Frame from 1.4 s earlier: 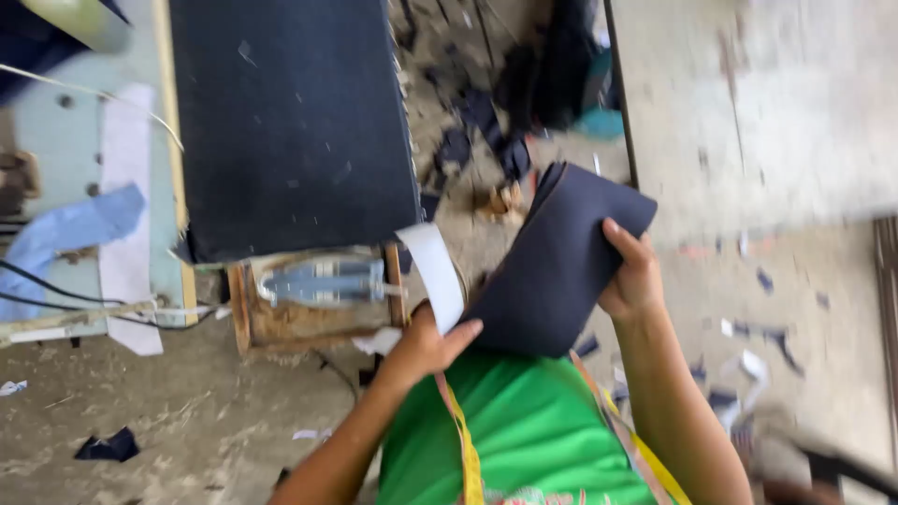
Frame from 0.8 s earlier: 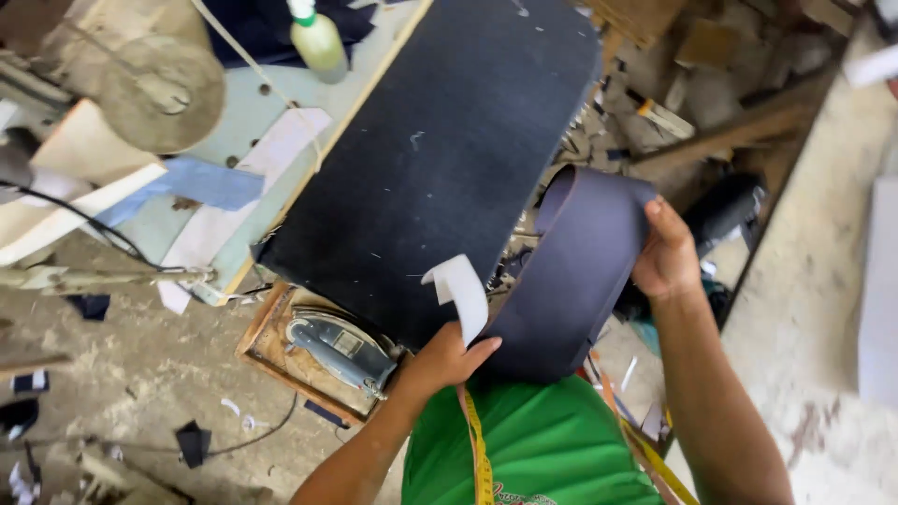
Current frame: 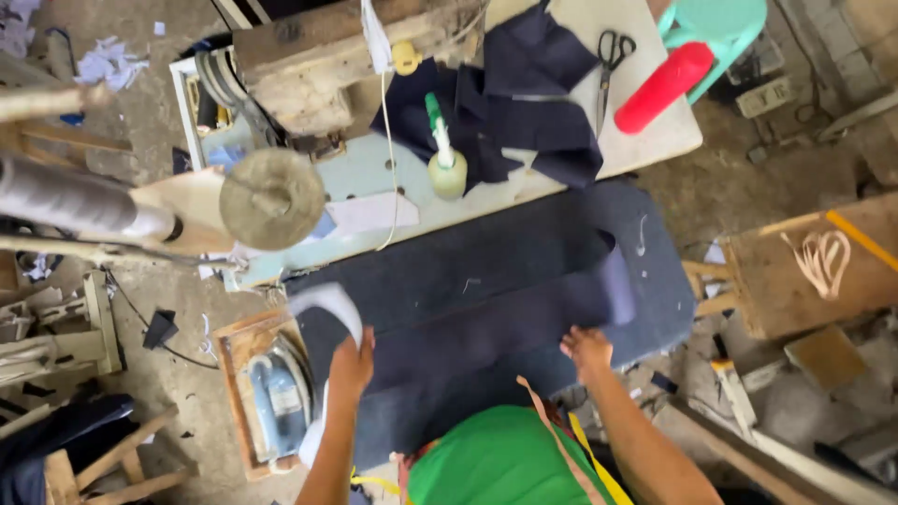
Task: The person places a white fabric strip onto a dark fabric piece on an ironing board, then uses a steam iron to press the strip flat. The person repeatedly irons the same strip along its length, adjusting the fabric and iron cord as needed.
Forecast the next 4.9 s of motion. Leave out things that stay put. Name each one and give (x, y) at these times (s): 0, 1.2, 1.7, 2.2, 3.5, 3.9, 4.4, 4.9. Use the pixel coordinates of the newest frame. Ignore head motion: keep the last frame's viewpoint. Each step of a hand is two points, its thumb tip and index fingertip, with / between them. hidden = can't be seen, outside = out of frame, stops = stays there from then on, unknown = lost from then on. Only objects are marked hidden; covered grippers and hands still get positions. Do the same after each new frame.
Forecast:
long navy fabric piece: (494, 320) (506, 300) (514, 308) (538, 262) (500, 280) (499, 282) (498, 286) (505, 328)
long navy fabric piece: (488, 337) (517, 342) (494, 364) (520, 339) (525, 352) (491, 281) (457, 218) (457, 218)
white fabric strip: (351, 330) (416, 378) (397, 382) (401, 371) (431, 398) (363, 383) (397, 345) (402, 373)
white fabric strip: (348, 323) (421, 374) (395, 378) (405, 367) (434, 389) (367, 389) (402, 339) (406, 363)
left hand: (368, 332)/(370, 347) (415, 384)/(417, 357) (418, 383)/(408, 378) (393, 392)/(385, 365) (427, 428)/(412, 398) (355, 341)/(343, 314) (390, 361)/(378, 334) (388, 393)/(382, 368)
right hand: (572, 326)/(578, 328) (642, 290)/(643, 292) (652, 292)/(659, 316) (675, 241)/(679, 241) (600, 336)/(635, 309) (618, 246)/(627, 265) (559, 284)/(572, 254) (604, 301)/(623, 276)

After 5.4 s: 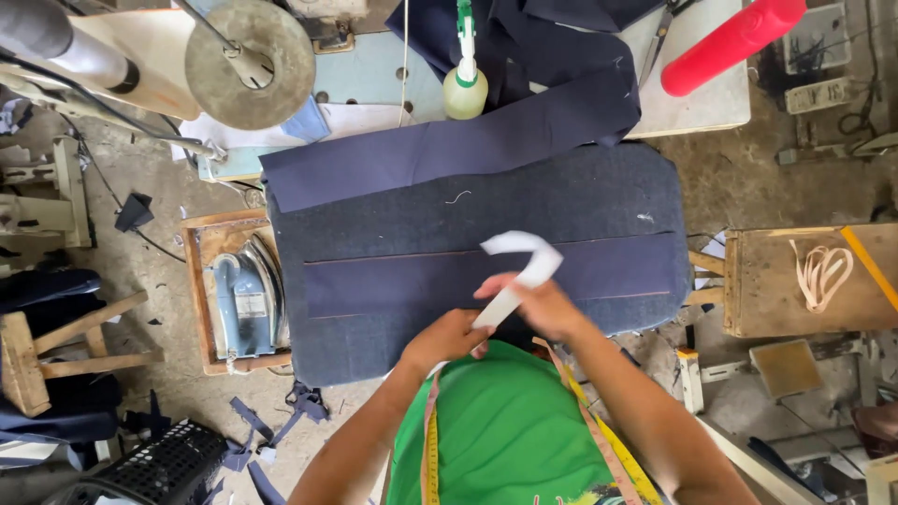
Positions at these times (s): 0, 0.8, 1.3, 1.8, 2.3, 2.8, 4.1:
white fabric strip: (498, 309) (470, 197) (451, 205) (477, 227) (487, 266) (453, 271) (489, 296)
white fabric strip: (502, 303) (469, 190) (455, 186) stops
left hand: (490, 333)/(487, 347) (369, 202)/(351, 173) (511, 260)/(517, 257) (391, 195)/(406, 180) (348, 264)/(364, 256) (314, 265)/(333, 263) (439, 297)/(445, 307)
right hand: (510, 286)/(483, 285) (586, 186)/(584, 206) (549, 210)/(551, 215) (580, 242)/(577, 238) (628, 258)/(621, 270) (614, 269)/(609, 282) (549, 275)/(561, 250)

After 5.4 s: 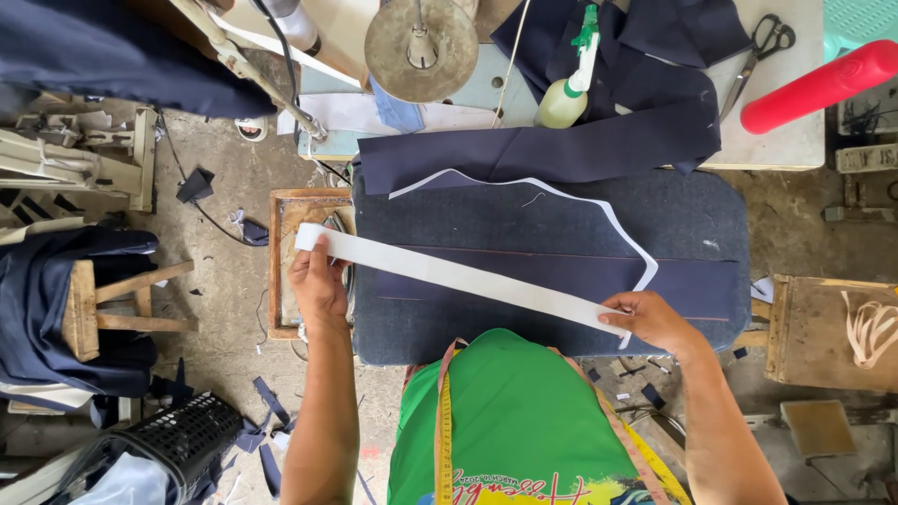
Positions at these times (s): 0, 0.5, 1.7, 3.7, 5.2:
white fabric strip: (463, 278) (440, 281) (346, 259) (103, 79) (73, 91)
left hand: (323, 237)/(328, 238) (302, 246)/(312, 243) (203, 196)/(198, 190) (72, 2)/(88, 2) (32, 12)/outside
right hand: (602, 317)/(596, 310) (599, 318)/(597, 310) (556, 353)/(550, 347) (544, 440)/(540, 441) (544, 443)/(540, 443)

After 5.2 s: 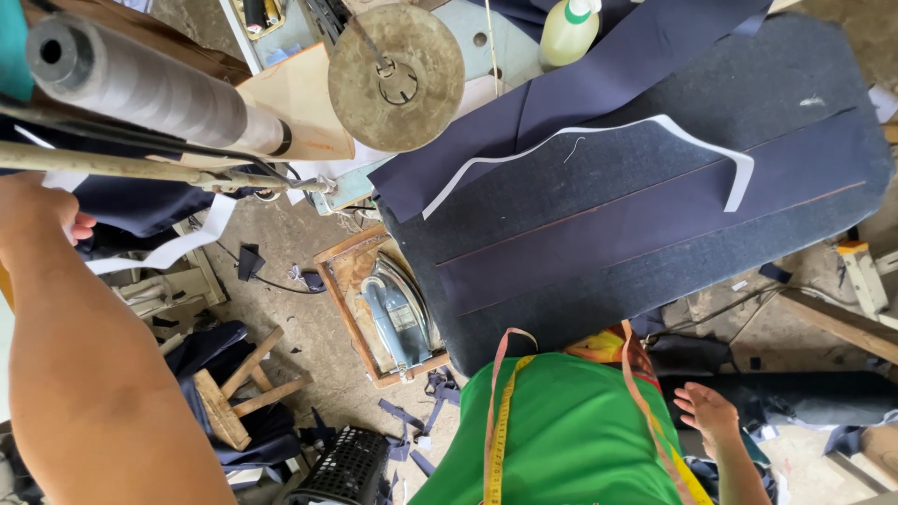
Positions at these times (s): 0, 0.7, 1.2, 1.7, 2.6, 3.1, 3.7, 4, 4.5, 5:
white fabric strip: (119, 262) (172, 229) (258, 286) (550, 324) (566, 279) (654, 280) (662, 251) (634, 221) (651, 233) (629, 219)
left hand: (50, 217)/(38, 178) (148, 165)/(151, 169) (258, 252)/(261, 268) (639, 303)/(636, 299) (560, 292)/(560, 289) (642, 293)/(635, 295) (552, 316)/(549, 312) (523, 284)/(518, 283) (503, 283)/(498, 281) (463, 276)/(457, 276)
right hand: (690, 386)/(684, 386) (699, 405)/(695, 407) (681, 326)/(678, 320) (659, 260)/(628, 267) (785, 37)/(744, 64) (661, 278)/(660, 273) (782, 182)/(786, 186) (723, 170)/(726, 151) (541, 256)/(541, 256) (516, 260)/(525, 248)

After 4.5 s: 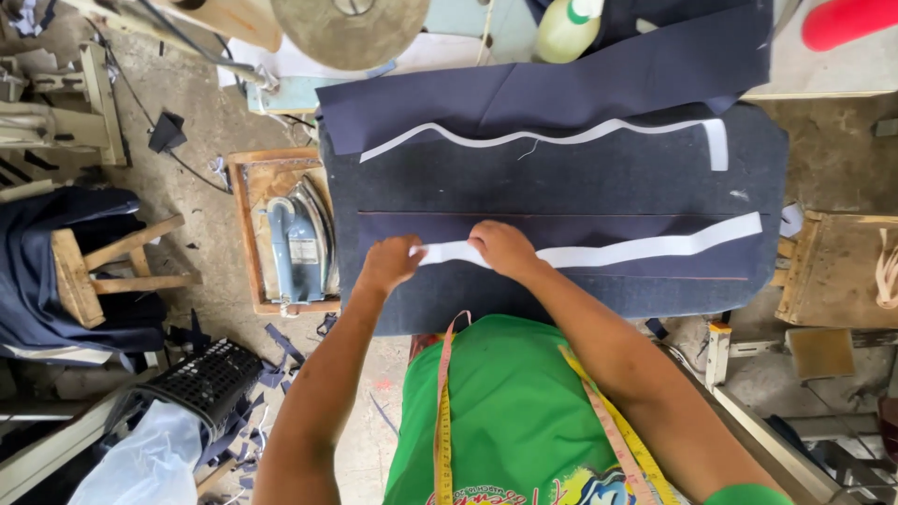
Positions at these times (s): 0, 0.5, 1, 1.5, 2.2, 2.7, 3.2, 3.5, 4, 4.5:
white fabric strip: (572, 257) (559, 236) (549, 235) (548, 236) (552, 238) (549, 239) stops
left hand: (423, 252)/(420, 248) (389, 231)/(383, 229) (418, 266)/(420, 238) (418, 268)/(419, 238) (313, 213)/(271, 209) (310, 219)/(305, 189) (310, 219)/(308, 192) (375, 241)/(376, 229) (409, 268)/(414, 241) (408, 268)/(414, 240)
right hand: (469, 240)/(470, 240) (444, 235)/(458, 227) (441, 232)/(459, 224) (442, 230)/(460, 223) (440, 231)/(461, 224) (440, 232)/(461, 226) (440, 232)/(460, 225) (439, 232)/(460, 226) (438, 232)/(458, 225) (428, 229)/(455, 225)

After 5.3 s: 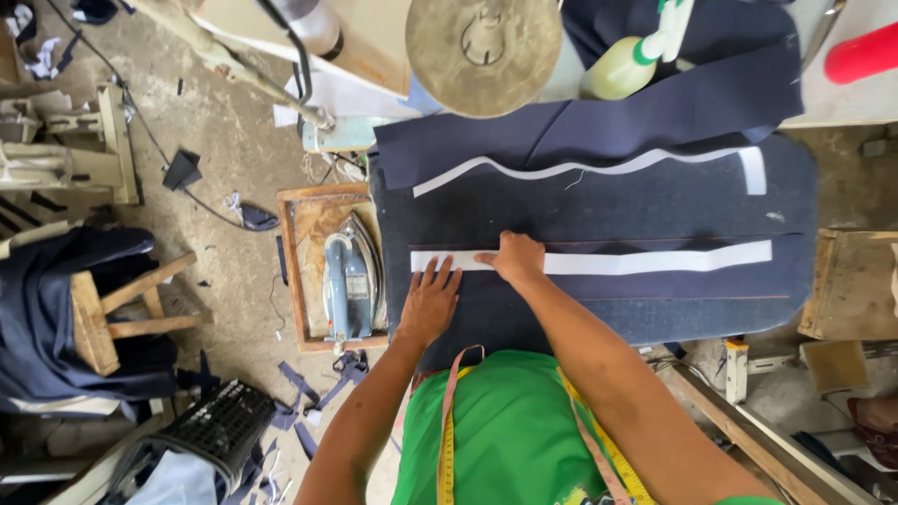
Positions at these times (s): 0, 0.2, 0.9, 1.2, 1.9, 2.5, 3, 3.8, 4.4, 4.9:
white fabric strip: (592, 264) (592, 263) (599, 267) (598, 266) (599, 264) (600, 263) (602, 263) (608, 262) (614, 267) (621, 262)
blue and silver iron: (352, 282) (352, 282) (352, 282) (355, 281) (347, 278) (393, 273) (396, 271) (429, 264) (463, 261) (499, 258)
left hand: (455, 296)/(460, 270) (455, 285)/(455, 259) (363, 268)/(328, 239) (370, 248)/(347, 220) (380, 277)/(361, 254) (432, 288)/(421, 261) (432, 285)/(423, 258) (458, 284)/(449, 257) (490, 281)/(480, 252) (530, 282)/(518, 250)
right hand: (476, 256)/(502, 247) (477, 255)/(504, 246) (478, 258)/(509, 249) (479, 258)/(509, 250) (477, 255)/(504, 247) (477, 255)/(504, 245) (484, 255)/(503, 251) (535, 255)/(542, 253) (558, 254)/(565, 254) (591, 252)/(601, 253)

